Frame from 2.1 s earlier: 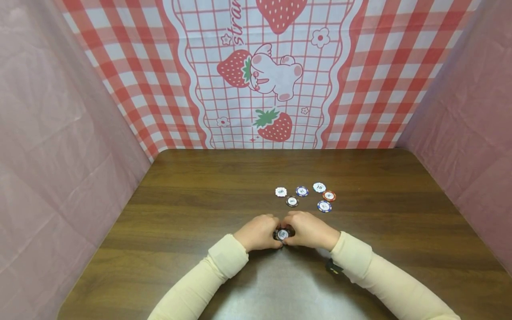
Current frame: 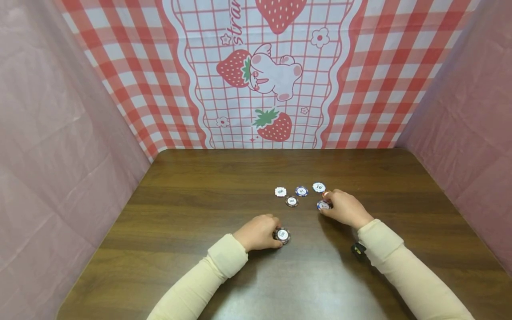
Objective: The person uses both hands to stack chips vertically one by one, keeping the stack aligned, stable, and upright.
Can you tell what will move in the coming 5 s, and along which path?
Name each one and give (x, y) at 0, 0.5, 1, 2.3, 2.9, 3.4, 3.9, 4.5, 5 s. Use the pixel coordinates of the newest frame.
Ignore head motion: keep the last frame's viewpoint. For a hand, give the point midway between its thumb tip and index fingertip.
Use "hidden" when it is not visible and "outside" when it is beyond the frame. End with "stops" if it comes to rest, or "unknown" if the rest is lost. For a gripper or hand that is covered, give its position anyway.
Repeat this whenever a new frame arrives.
blue and white poker chip: (323, 205) (323, 205) (323, 206) (314, 208) (297, 217) (288, 226) (283, 231) stops
right hand: (326, 207) (327, 207) (328, 208) (318, 210) (302, 217) (294, 227) (288, 232) stops

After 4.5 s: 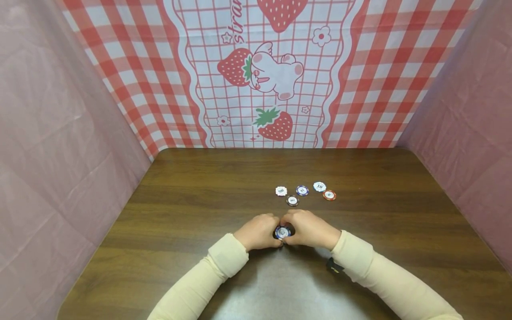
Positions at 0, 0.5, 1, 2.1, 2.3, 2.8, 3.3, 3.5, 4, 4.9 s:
right hand: (288, 234) (289, 234) (289, 235) (309, 205) (317, 200) (329, 195) (333, 195) stops

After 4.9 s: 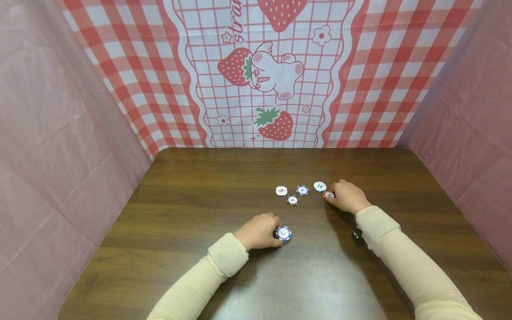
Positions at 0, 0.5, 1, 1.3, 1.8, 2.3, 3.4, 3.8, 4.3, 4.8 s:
red and white poker chip: (329, 195) (329, 195) (324, 196) (317, 198) (305, 206) (294, 216) (285, 230) stops
right hand: (333, 198) (333, 198) (329, 198) (322, 201) (310, 209) (299, 218) (290, 231) stops

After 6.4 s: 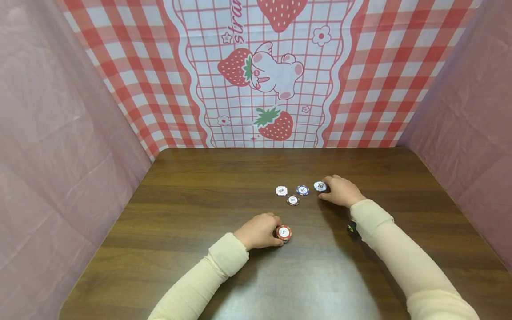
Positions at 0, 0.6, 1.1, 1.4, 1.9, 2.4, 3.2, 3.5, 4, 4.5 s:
white poker chip marked 10: (320, 186) (320, 186) (320, 186) (320, 186) (320, 187) (322, 189) (310, 197) (303, 204) (291, 218) (286, 228)
right hand: (325, 189) (324, 188) (323, 186) (323, 186) (323, 186) (327, 191) (314, 198) (307, 204) (295, 219) (291, 229)

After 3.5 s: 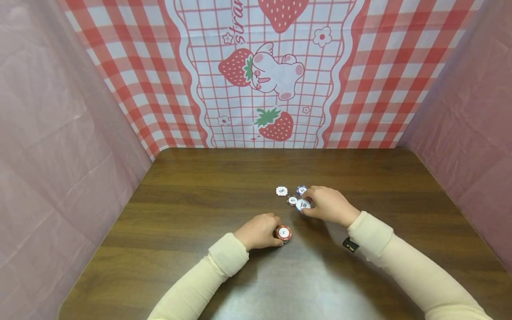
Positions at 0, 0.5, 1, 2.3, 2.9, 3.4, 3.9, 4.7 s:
white poker chip marked 10: (303, 204) (291, 219) (286, 229) stops
right hand: (307, 205) (295, 220) (291, 230) (289, 234) (288, 230) (295, 206) (304, 195) (306, 191)

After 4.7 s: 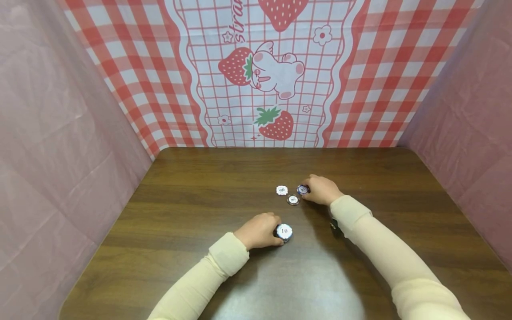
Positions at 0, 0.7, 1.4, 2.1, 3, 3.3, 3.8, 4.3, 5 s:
blue and white poker chip: (302, 189) (302, 189) (304, 190) (306, 192) (303, 200) (298, 208) (290, 221) (285, 228) (284, 231)
right hand: (306, 190) (304, 189) (307, 190) (311, 194) (305, 200) (300, 207) (293, 221) (288, 228) (287, 231)

